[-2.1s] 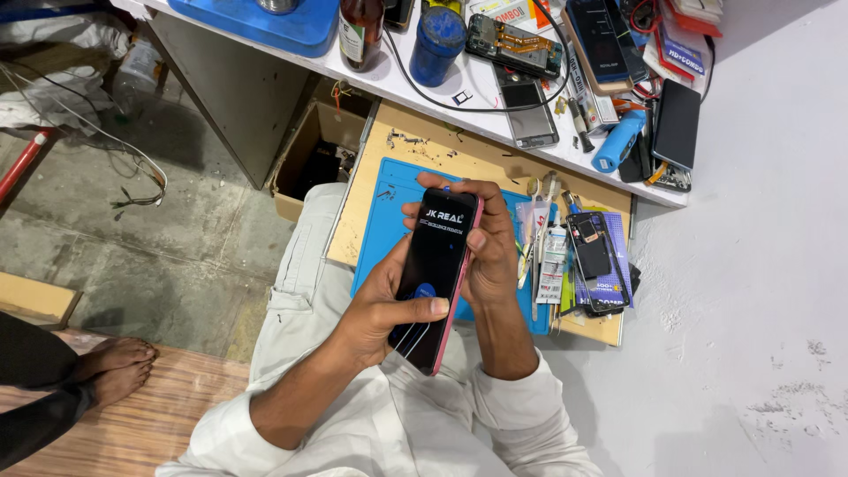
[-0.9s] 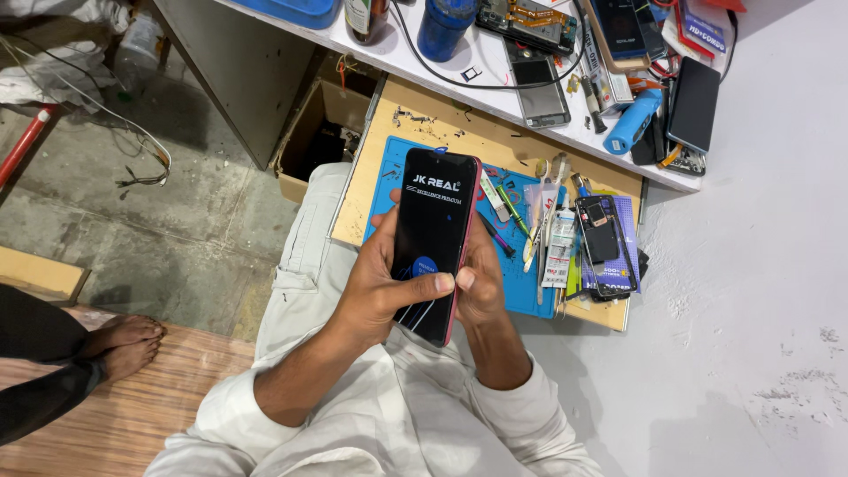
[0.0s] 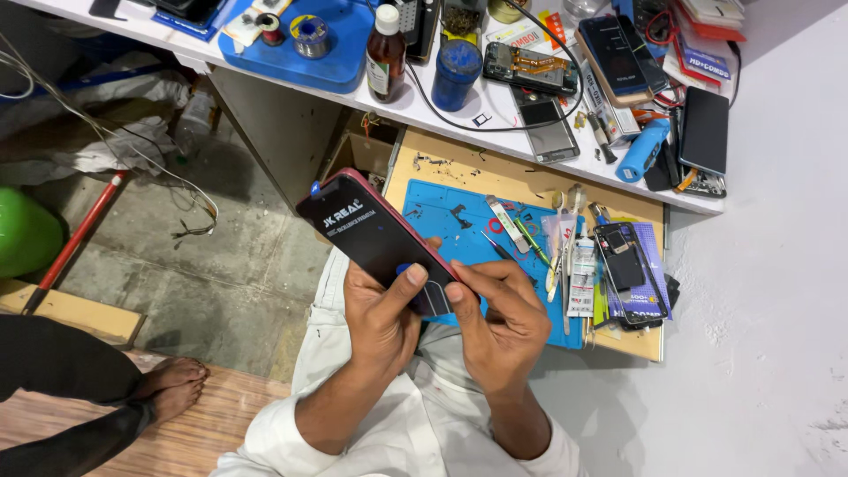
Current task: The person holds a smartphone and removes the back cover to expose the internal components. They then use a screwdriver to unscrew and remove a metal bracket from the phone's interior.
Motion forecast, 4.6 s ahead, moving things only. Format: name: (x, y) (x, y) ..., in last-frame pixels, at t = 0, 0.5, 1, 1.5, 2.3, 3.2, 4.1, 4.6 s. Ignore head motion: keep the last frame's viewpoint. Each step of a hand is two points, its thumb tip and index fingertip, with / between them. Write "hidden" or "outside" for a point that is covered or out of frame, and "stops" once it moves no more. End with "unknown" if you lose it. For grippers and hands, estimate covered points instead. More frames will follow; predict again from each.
red-framed smartphone: (380, 242) (380, 255) (417, 272) (446, 298) (473, 277) (438, 298) (432, 292) (434, 289)
left hand: (418, 270)/(400, 229) (417, 277)/(414, 234) (433, 292)/(445, 261) (452, 319)/(469, 288) (445, 338)/(440, 279) (417, 311)/(427, 294) (435, 301)/(430, 291) (440, 299)/(432, 292)
right hand: (451, 289)/(460, 262) (446, 282)/(456, 269) (479, 286)/(452, 219) (477, 311)/(427, 201) (461, 286)/(523, 225) (445, 318)/(451, 305) (457, 312)/(462, 295) (457, 310)/(461, 302)

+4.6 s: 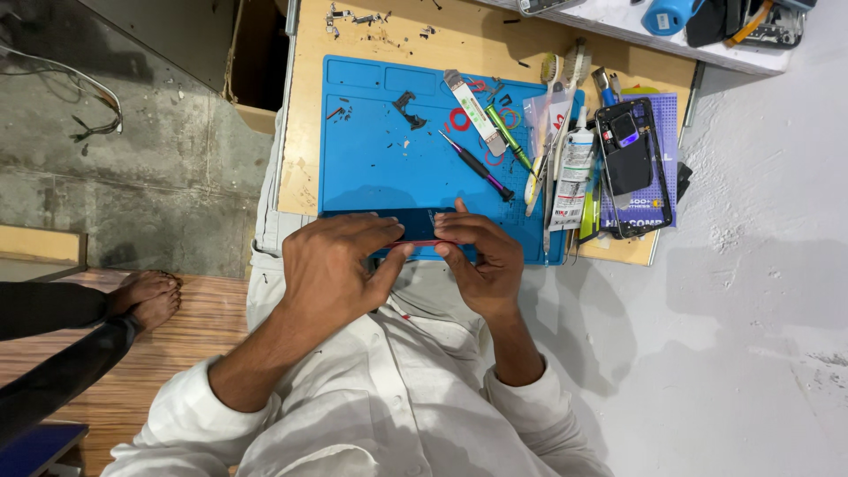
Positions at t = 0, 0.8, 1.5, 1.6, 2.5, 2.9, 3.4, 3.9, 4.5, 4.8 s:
red-framed smartphone: (399, 227) (401, 226) (388, 228) (386, 227) (383, 239) (413, 270) (423, 320) (414, 335) (415, 312) (420, 342)
left hand: (405, 249)/(394, 236) (396, 263)/(386, 230) (381, 251)/(376, 232) (380, 247)/(376, 230) (370, 247)/(371, 223) (362, 256)/(371, 245) (316, 284)/(374, 297) (398, 300)/(420, 286) (381, 287)/(397, 274) (366, 283)/(396, 268)
right hand: (435, 248)/(440, 235) (441, 236)/(443, 229) (392, 247)/(399, 234) (390, 244)/(396, 233) (404, 238)/(409, 225) (481, 252)/(485, 193) (476, 280)/(484, 218) (452, 297)/(448, 239) (465, 287)/(468, 247) (462, 301)/(458, 267)

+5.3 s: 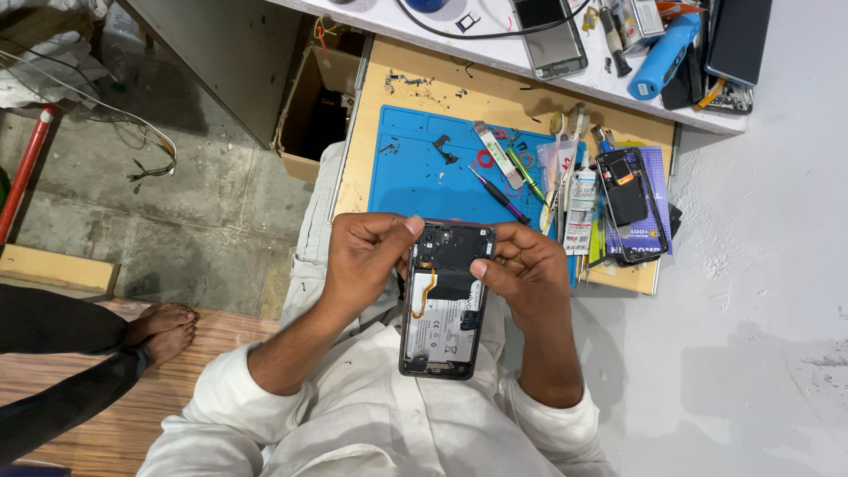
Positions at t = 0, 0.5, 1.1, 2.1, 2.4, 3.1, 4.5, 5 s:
red-framed smartphone: (447, 299) (439, 307) (433, 268) (434, 240) (431, 238) (425, 188) (466, 184) (443, 183)
left hand: (415, 222)/(424, 249) (433, 239)/(441, 247) (406, 196)/(416, 210) (437, 264)/(434, 222) (434, 260)/(430, 219) (442, 268)/(414, 182) (504, 217)/(505, 169) (480, 213)/(484, 161)
right hand: (477, 265)/(476, 240) (461, 270)/(463, 249) (468, 270)/(459, 255) (464, 252)/(465, 224) (460, 244)/(460, 227) (471, 246)/(465, 214) (524, 247)/(501, 224) (493, 261)/(486, 218)

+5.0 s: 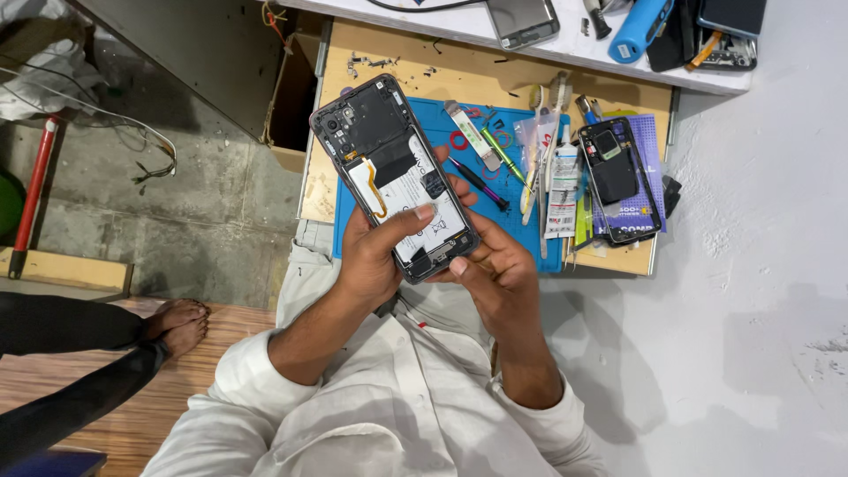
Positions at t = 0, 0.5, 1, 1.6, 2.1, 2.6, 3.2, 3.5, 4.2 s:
red-framed smartphone: (394, 179) (367, 182) (356, 189) (329, 191) (323, 200) (325, 203) (332, 199) (333, 200) (339, 205)
left hand: (427, 211)/(436, 151) (396, 221)/(415, 151) (394, 230)/(410, 157) (381, 232)/(378, 153) (385, 239)/(380, 163) (389, 244)/(380, 167) (385, 239)/(382, 162) (387, 237)/(384, 164) (373, 230)/(375, 161)
right hand: (456, 257)/(450, 210) (445, 271)/(446, 212) (448, 278)/(465, 227) (432, 280)/(454, 211) (437, 277)/(455, 217) (440, 268)/(456, 222) (459, 257)/(456, 224) (458, 259)/(457, 224) (452, 258)/(449, 214)

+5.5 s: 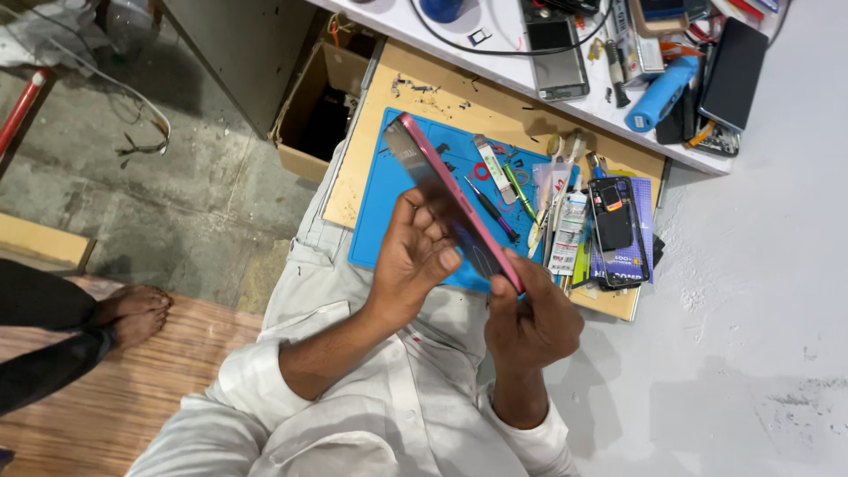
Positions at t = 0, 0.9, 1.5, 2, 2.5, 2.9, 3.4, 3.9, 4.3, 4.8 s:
red-framed smartphone: (453, 204) (423, 213) (416, 202) (418, 206) (420, 208) (420, 209) (418, 207) (410, 205) (418, 216) (415, 208)
left hand: (450, 254)/(442, 196) (456, 239)/(468, 213) (446, 221)/(454, 190) (449, 229)/(458, 199) (457, 241)/(461, 211) (457, 244)/(457, 211) (461, 245)/(462, 212) (446, 237)/(452, 206) (453, 249)/(462, 214) (447, 240)/(456, 203)
right hand: (495, 269)/(516, 252) (490, 259)/(505, 244) (420, 298)/(506, 240) (502, 258)/(499, 240) (495, 264)/(507, 241) (496, 269)/(501, 233) (487, 252)/(519, 244) (471, 262)/(484, 238) (476, 256)/(489, 243) (426, 283)/(492, 230)

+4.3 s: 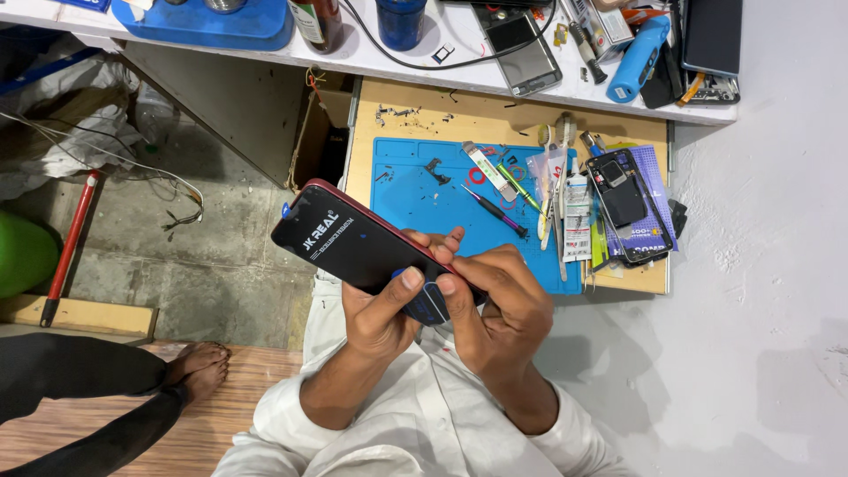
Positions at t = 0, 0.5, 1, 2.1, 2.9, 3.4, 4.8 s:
red-framed smartphone: (376, 252) (373, 244) (373, 243) (397, 249) (401, 246) (402, 252) (422, 273)
left hand: (416, 275)/(417, 240) (411, 266)/(414, 229) (409, 257)/(410, 223) (423, 260)/(438, 212) (431, 260)/(448, 222) (404, 239)/(405, 212) (439, 267)/(437, 241)
right hand: (443, 275)/(452, 259) (402, 312)/(452, 246) (398, 339)/(454, 251) (441, 252)/(447, 229) (453, 258)/(457, 233) (446, 266)/(449, 244) (440, 246)/(444, 229)

